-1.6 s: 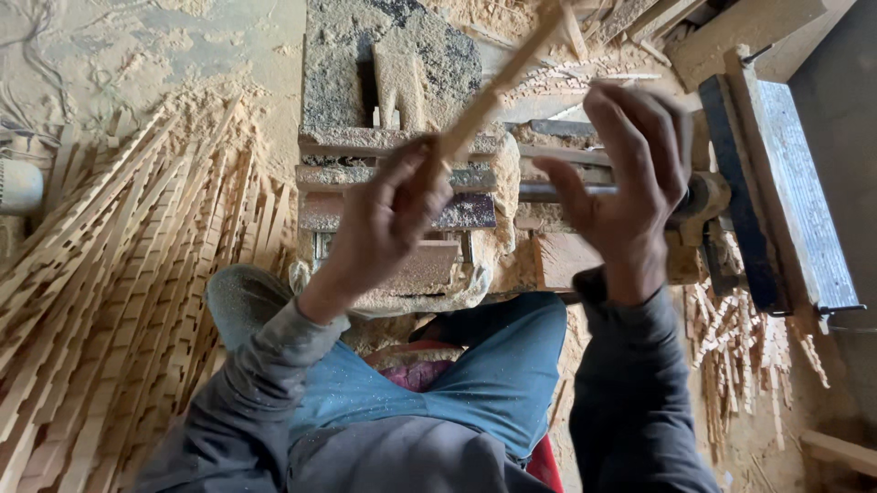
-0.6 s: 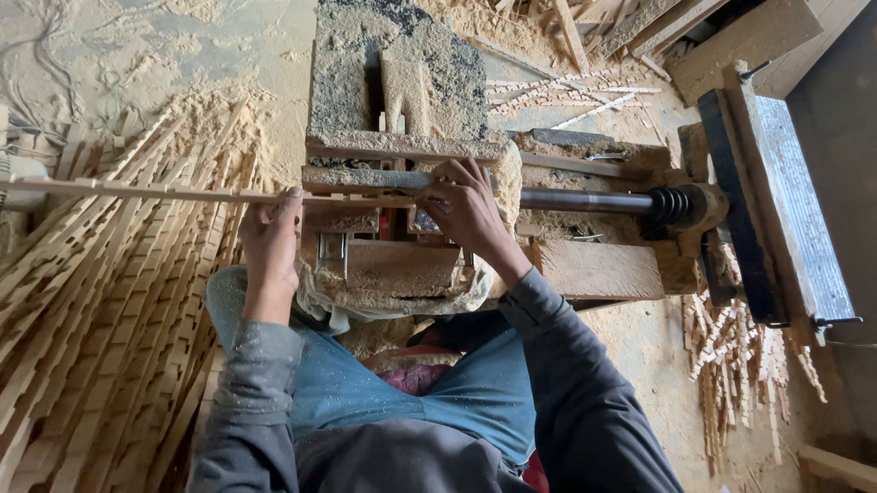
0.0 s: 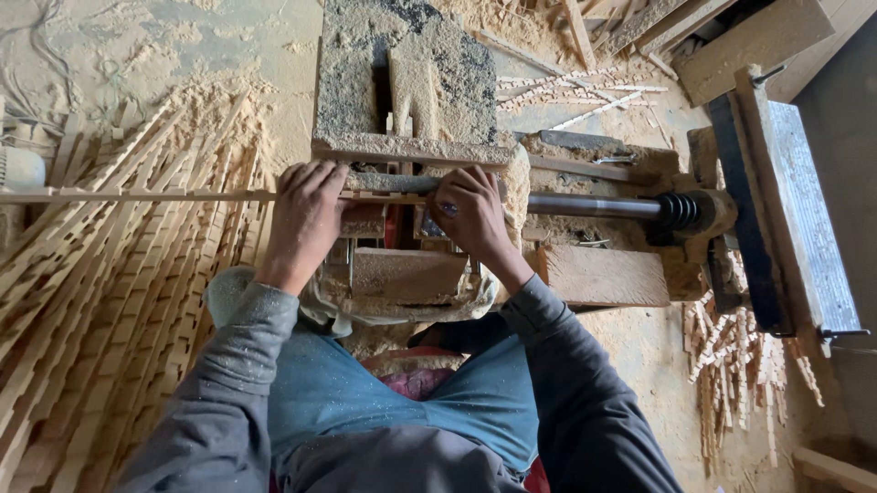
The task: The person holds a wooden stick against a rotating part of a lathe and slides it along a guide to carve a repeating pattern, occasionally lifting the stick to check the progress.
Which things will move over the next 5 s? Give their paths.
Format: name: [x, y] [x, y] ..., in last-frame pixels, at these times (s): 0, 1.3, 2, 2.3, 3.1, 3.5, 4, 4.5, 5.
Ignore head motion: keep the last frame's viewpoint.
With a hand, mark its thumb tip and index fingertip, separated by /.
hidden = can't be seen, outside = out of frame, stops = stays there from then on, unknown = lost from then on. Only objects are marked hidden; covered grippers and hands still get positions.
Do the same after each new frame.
notched wooden stick: [192, 196] [212, 166] [230, 160] [261, 188] [266, 153] [275, 183] [290, 192] [305, 190] [309, 192]
sliding wooden carriage with guide fence: [408, 151] [408, 132] [410, 127] [411, 147] [406, 119] [408, 142] [411, 150] stops
left hand: [350, 206]/[343, 172] [350, 175]/[342, 151] [354, 170]/[346, 151] [354, 193]/[345, 168] [352, 163]/[345, 136] [354, 191]/[343, 162] [355, 197]/[345, 169] [358, 199]/[347, 169] [354, 201]/[345, 177]
right hand: [430, 199]/[439, 207] [443, 181]/[469, 175] [472, 178]/[502, 174] [511, 202]/[548, 201] [514, 174]/[566, 150] [558, 201]/[611, 176] [481, 212]/[522, 168] [480, 201]/[520, 177] [480, 214]/[527, 181]

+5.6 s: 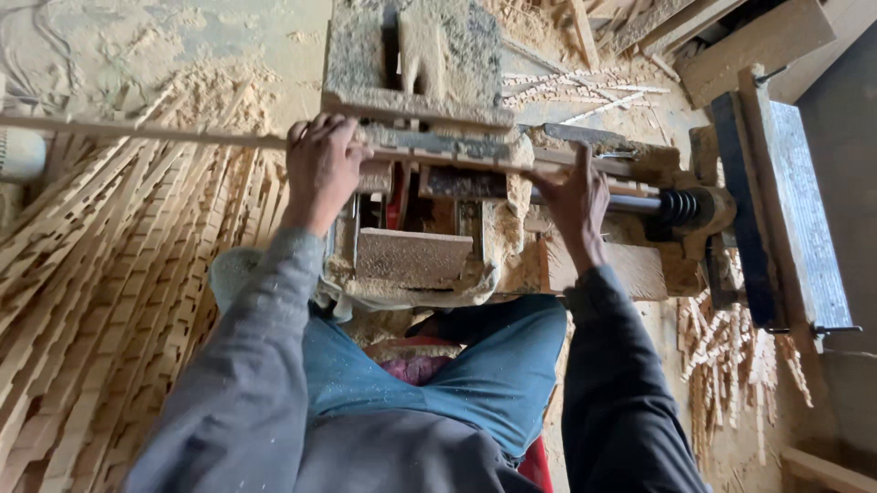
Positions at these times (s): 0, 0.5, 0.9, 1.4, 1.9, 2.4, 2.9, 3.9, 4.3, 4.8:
notched wooden stick: [322, 145] [349, 133] [359, 172] [377, 150] [423, 145] [463, 185] [491, 193] [530, 164] [563, 197] [578, 200]
sliding wooden carriage with guide fence: [417, 110] [420, 98] [421, 127] [421, 106] [422, 99] [424, 128] [427, 132] [422, 101] [424, 130] [425, 125]
left hand: [359, 149]/[354, 140] [373, 122]/[361, 134] [378, 171]/[357, 148] [369, 140]/[359, 124] [370, 132]/[360, 121] [377, 166]/[359, 148] [375, 169]/[361, 152] [365, 134]/[359, 122] [374, 172]/[358, 153] [382, 161]/[358, 148]
right hand: [519, 175]/[570, 146] [560, 167]/[604, 150] [490, 199]/[514, 193] [516, 171]/[547, 179] [554, 166]/[586, 151] [521, 199]/[578, 161] [544, 205]/[616, 164] [521, 171]/[554, 177] [565, 204]/[594, 206] [558, 204]/[586, 206]

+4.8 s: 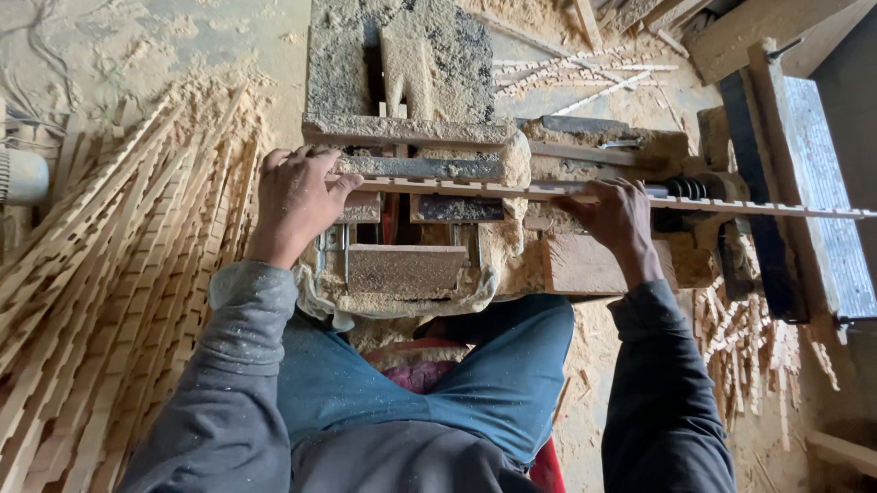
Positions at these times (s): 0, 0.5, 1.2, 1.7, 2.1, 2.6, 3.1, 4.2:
notched wooden stick: [575, 196] [564, 160] [568, 175] [598, 209] [619, 244] [683, 204] [630, 53] hidden
sliding wooden carriage with guide fence: [406, 131] [402, 102] [402, 118] [401, 129] stops
left hand: [363, 173]/[338, 159] [346, 144]/[340, 128] [352, 159]/[341, 150] [376, 209]/[389, 198] [386, 286]/[405, 272] [504, 365]/[504, 343] [505, 344]/[510, 315] [204, 429]/[200, 433]
right hand: [552, 204]/[583, 204] [546, 167]/[576, 165] [526, 179]/[561, 181] [538, 208]/[573, 216] [672, 260]/[649, 255] [709, 276]/[722, 233] [657, 309]/[663, 289] [530, 290]/[548, 265]

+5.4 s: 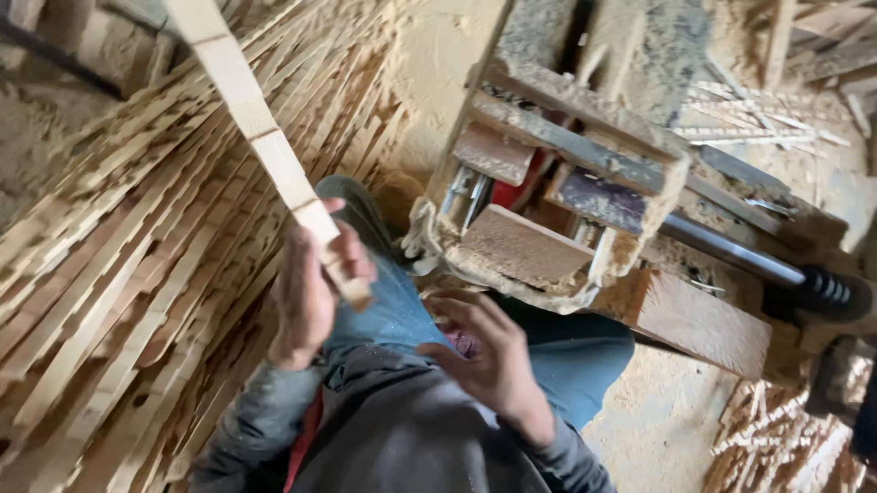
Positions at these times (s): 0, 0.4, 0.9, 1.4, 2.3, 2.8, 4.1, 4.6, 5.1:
notched wooden stick: [240, 89] [324, 162] [360, 90] [349, 124] [372, 98] [373, 93] [393, 98] [407, 80] [438, 74]
sliding wooden carriage with guide fence: [589, 110] [589, 110] [589, 110] [589, 110] [589, 110] [581, 124] [585, 125] [589, 96] [594, 83]
left hand: [302, 238]/[339, 209] [370, 175]/[367, 120] [437, 108]/[420, 112] [396, 139]/[391, 140] [432, 115]/[420, 113] [498, 154]/[513, 127] [508, 164]/[510, 126] [516, 130]/[522, 96] [519, 116]/[525, 83]
right hand: [418, 351]/[428, 301] [537, 286]/[543, 267] [600, 187]/[608, 181] [620, 218]/[604, 200] [581, 185]/[582, 187] [584, 189]/[589, 194] [595, 201]/[631, 205] [642, 181]/[660, 195] [684, 186]/[723, 190]

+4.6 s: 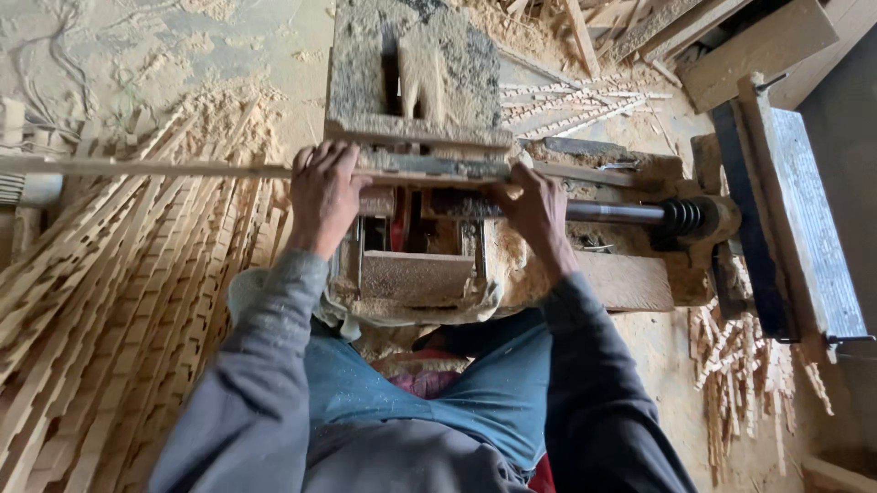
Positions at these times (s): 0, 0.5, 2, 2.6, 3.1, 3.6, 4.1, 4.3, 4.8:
notched wooden stick: [247, 171] [275, 157] [339, 196] [349, 193] [371, 169] [427, 168] [463, 183] [465, 169] [508, 201]
left hand: [365, 179]/[357, 151] [366, 167]/[356, 140] [369, 199]/[361, 169] [379, 199]/[360, 166] [364, 162]/[360, 156] [363, 149]/[361, 139] [362, 168]/[359, 153] [363, 154]/[359, 145] [367, 187]/[358, 170]
right hand: [485, 183]/[505, 189] [517, 176]/[547, 168] [607, 220]/[655, 188] [484, 213]/[517, 205] [516, 182]/[548, 173] [555, 184]/[598, 158] [588, 195]/[636, 161] [563, 182]/[609, 139] [522, 209]/[562, 198]

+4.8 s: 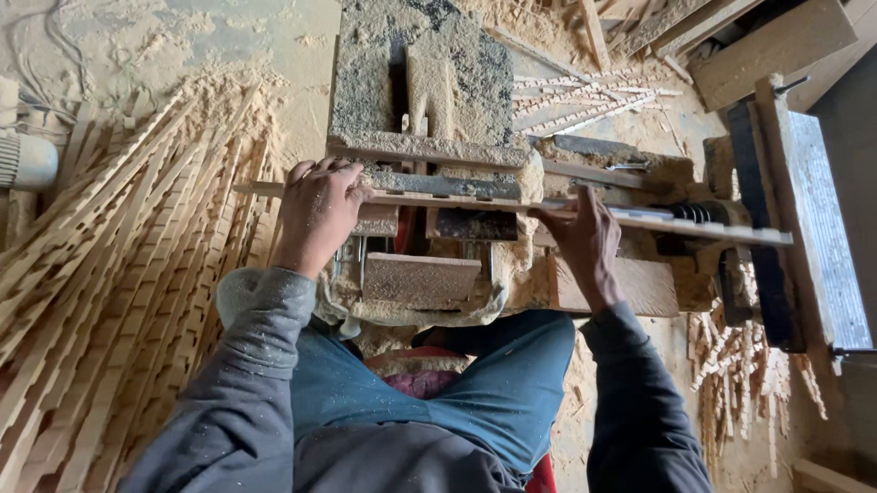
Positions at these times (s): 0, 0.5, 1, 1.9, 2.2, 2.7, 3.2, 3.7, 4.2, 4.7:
notched wooden stick: [514, 207] [540, 215] [561, 222] [595, 206] [593, 199] [612, 221] [304, 96] [193, 206] [211, 194] [211, 192]
sliding wooden carriage with guide fence: [428, 151] [428, 153] [430, 153] [429, 142] [429, 129] [429, 154] stops
left hand: [368, 189]/[358, 171] [369, 191]/[359, 172] [366, 198]/[355, 177] [392, 181]/[359, 157] [392, 157]/[364, 163] [505, 238]/[545, 196] [311, 88]/[319, 72] [252, 194]/[244, 197] [273, 179]/[260, 190] [354, 204]/[358, 171]
right hand: [528, 215]/[569, 204] [562, 225]/[610, 201] [579, 230]/[632, 203] [635, 212]/[687, 191] [635, 206]/[669, 186] [655, 219]/[685, 207] [582, 171]/[602, 146] [445, 220]/[442, 208] [442, 205]/[442, 202] [446, 203]/[445, 202]

